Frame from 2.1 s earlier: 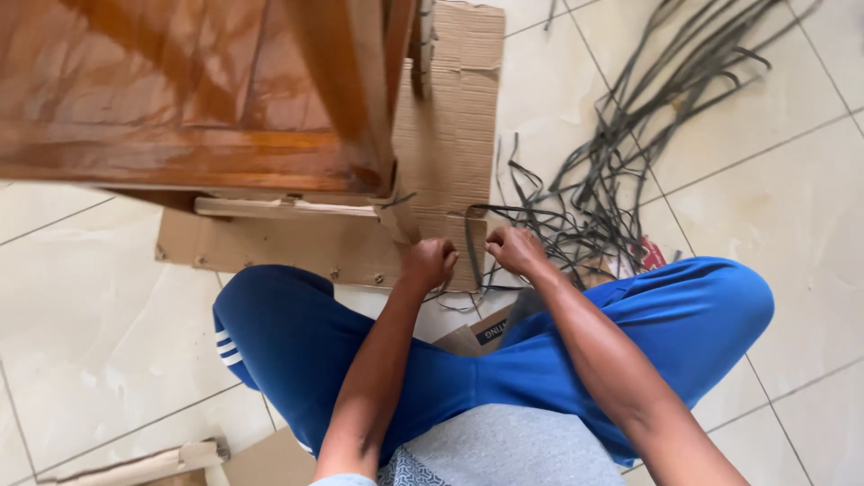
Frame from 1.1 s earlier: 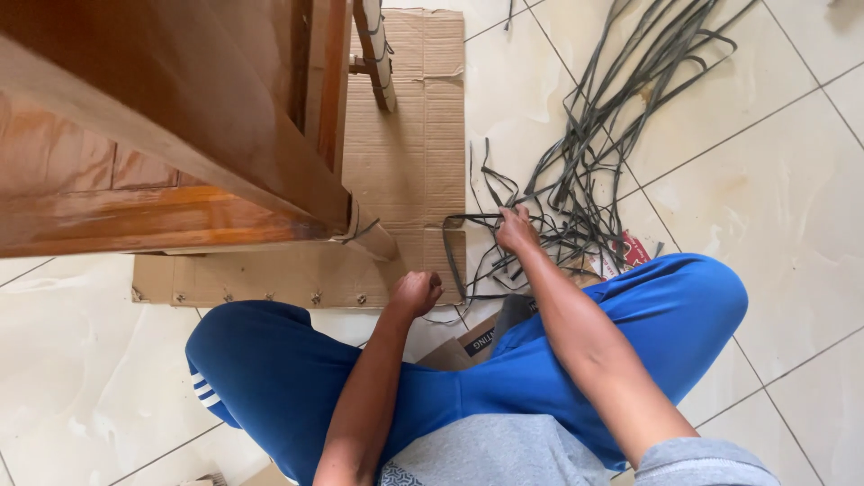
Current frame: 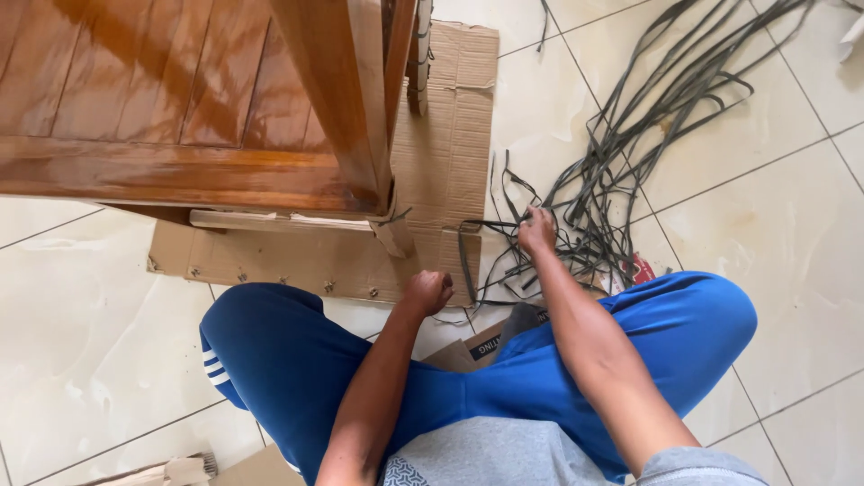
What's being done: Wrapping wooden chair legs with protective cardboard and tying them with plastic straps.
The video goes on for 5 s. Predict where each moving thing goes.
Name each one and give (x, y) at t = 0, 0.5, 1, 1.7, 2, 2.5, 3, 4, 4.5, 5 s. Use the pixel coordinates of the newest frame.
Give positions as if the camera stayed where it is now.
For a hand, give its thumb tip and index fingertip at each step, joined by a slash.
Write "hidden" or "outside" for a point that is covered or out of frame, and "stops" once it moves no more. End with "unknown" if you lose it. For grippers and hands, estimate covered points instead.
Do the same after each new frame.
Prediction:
short dark plastic strap: (527, 207) (518, 190) (450, 223) (418, 237) (429, 241) (448, 240) (439, 243) (436, 243) (453, 224) (416, 192)
left hand: (450, 290)/(450, 289) (442, 288)/(443, 286) (448, 258)/(443, 240) (420, 238)/(432, 248) (420, 235)/(422, 224) (437, 253)/(435, 246) (432, 254)/(435, 244) (434, 250)/(431, 238) (424, 252)/(423, 242) (348, 230)/(340, 223)
right hand: (522, 223)/(527, 208) (522, 190)/(522, 187) (466, 218)/(466, 216) (452, 259)/(438, 244) (450, 238)/(444, 239) (463, 221)/(455, 221) (438, 230)/(440, 225) (437, 248)/(440, 243) (476, 204)/(478, 206) (434, 178)/(441, 179)

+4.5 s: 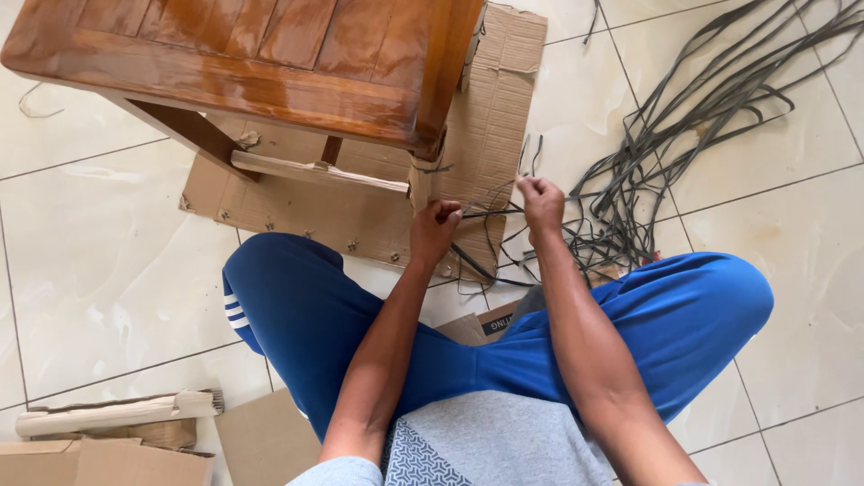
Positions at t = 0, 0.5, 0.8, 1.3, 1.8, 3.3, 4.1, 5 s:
short dark plastic strap: (491, 193) (465, 153) (435, 176) (434, 174) (433, 174) (423, 204) (416, 188) (419, 195)
left hand: (461, 216)/(460, 207) (395, 181)/(387, 174) (396, 165)/(397, 149) (414, 156)/(420, 157) (418, 164)/(418, 157) (418, 208)/(421, 198) (426, 220)/(427, 217) (429, 208)/(428, 205)
right hand: (517, 177)/(518, 180) (486, 141)/(491, 144) (436, 148)/(433, 147) (436, 153)/(436, 154) (443, 165)/(438, 158) (436, 219)/(433, 206) (372, 201)/(380, 191) (488, 178)/(471, 209)

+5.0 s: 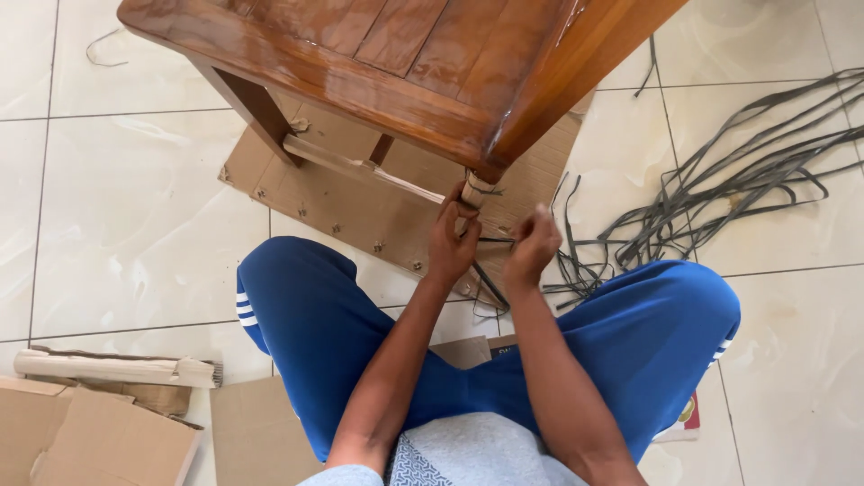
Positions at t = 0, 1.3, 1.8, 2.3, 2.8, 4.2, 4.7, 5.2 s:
short dark plastic strap: (470, 207) (479, 192) (479, 189) (470, 182) (472, 195) (470, 206) stops
left hand: (477, 221)/(477, 218) (478, 218)/(475, 221) (460, 211)/(459, 211) (431, 165)/(429, 168) (453, 191)/(451, 195) (465, 219)/(463, 216) (477, 219)/(474, 222) (473, 230)/(477, 223)
right hand: (543, 202)/(521, 229) (497, 186)/(496, 181) (503, 187)/(498, 183) (504, 166)/(507, 169) (510, 146)/(510, 156) (475, 222)/(473, 218) (475, 234)/(469, 237) (467, 211)/(480, 216)

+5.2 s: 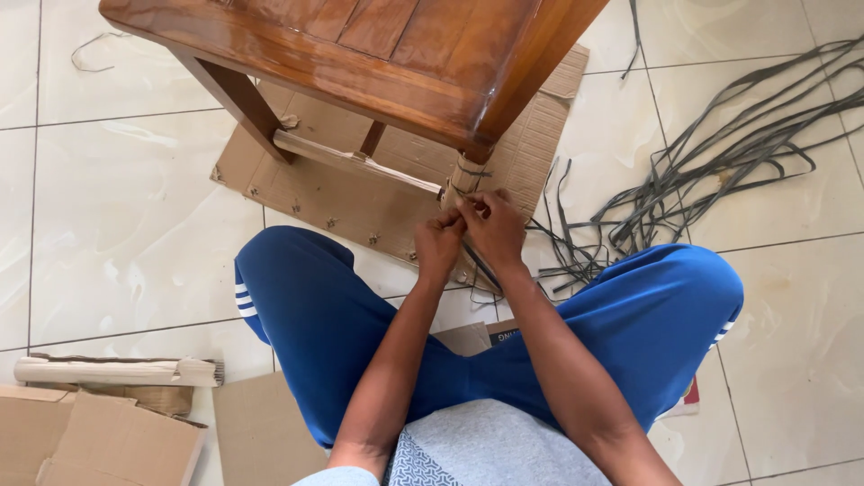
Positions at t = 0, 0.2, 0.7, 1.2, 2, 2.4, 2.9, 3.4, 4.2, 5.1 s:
short dark plastic strap: (460, 197) (461, 196) (466, 201) (463, 200) (460, 202) (456, 195) (457, 194) (457, 194) (468, 190) (479, 177)
left hand: (466, 220)/(469, 213) (465, 223)/(469, 215) (465, 218)/(465, 211) (464, 214)/(464, 215) (460, 215)/(461, 213) (461, 216)/(463, 213) (460, 219)/(462, 216) (460, 220)/(461, 217) (448, 215)/(452, 210) (469, 217)/(474, 217)
right hand: (459, 200)/(472, 206) (460, 203)/(470, 207) (473, 211)/(472, 206) (474, 209)/(465, 202) (468, 212)/(464, 209) (464, 203)/(469, 199) (464, 197)/(473, 190) (468, 199)/(475, 198) (505, 166)/(509, 170) (486, 185)/(489, 174)

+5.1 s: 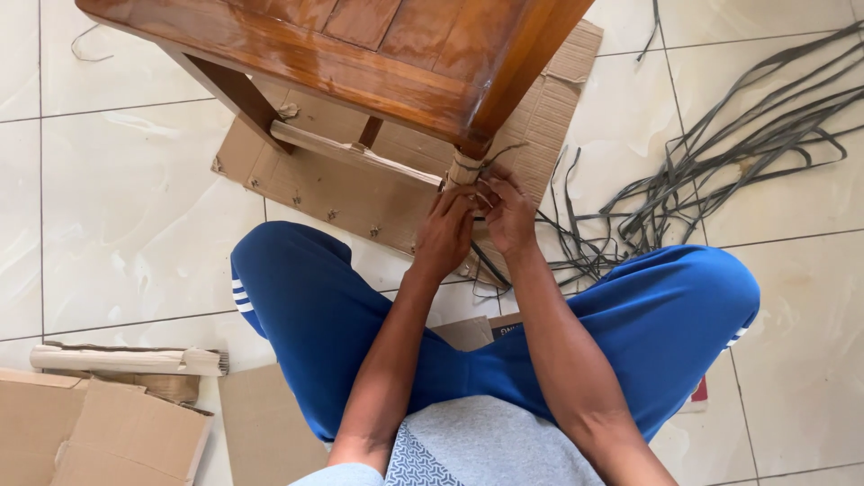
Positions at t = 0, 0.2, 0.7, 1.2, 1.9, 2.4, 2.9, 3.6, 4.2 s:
short dark plastic strap: (483, 170) (486, 171) (482, 173) (478, 177) (471, 188) stops
left hand: (472, 212)/(477, 212) (473, 213)/(477, 216) (470, 213)/(475, 214) (464, 213)/(471, 210) (449, 196)/(456, 198) (439, 187)/(439, 189) (441, 188)/(446, 191) (465, 195)/(443, 182) (466, 192)/(442, 179)
right hand: (491, 178)/(494, 167) (498, 169)/(499, 165) (487, 172)/(489, 153) (505, 162)/(500, 163) (497, 180)/(493, 201) (514, 152)/(505, 164) (496, 161)/(498, 169) (475, 188)/(478, 182) (483, 195)/(488, 185)

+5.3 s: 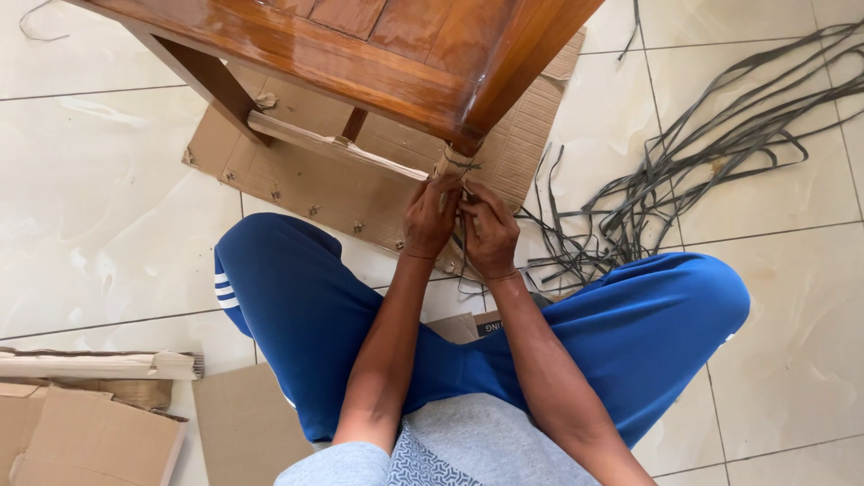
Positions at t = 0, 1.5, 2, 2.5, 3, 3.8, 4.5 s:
left hand: (458, 182)/(459, 184) (454, 186)/(454, 185) (450, 189)/(452, 182) (450, 192)/(453, 191) (440, 187)/(443, 191) (444, 195)/(446, 202) (466, 203)/(465, 206)
right hand: (462, 202)/(457, 206) (466, 187)/(463, 184) (465, 195)/(458, 188) (461, 200)/(456, 191) (469, 197)/(468, 192) (487, 180)/(491, 179) (526, 155)/(531, 150)

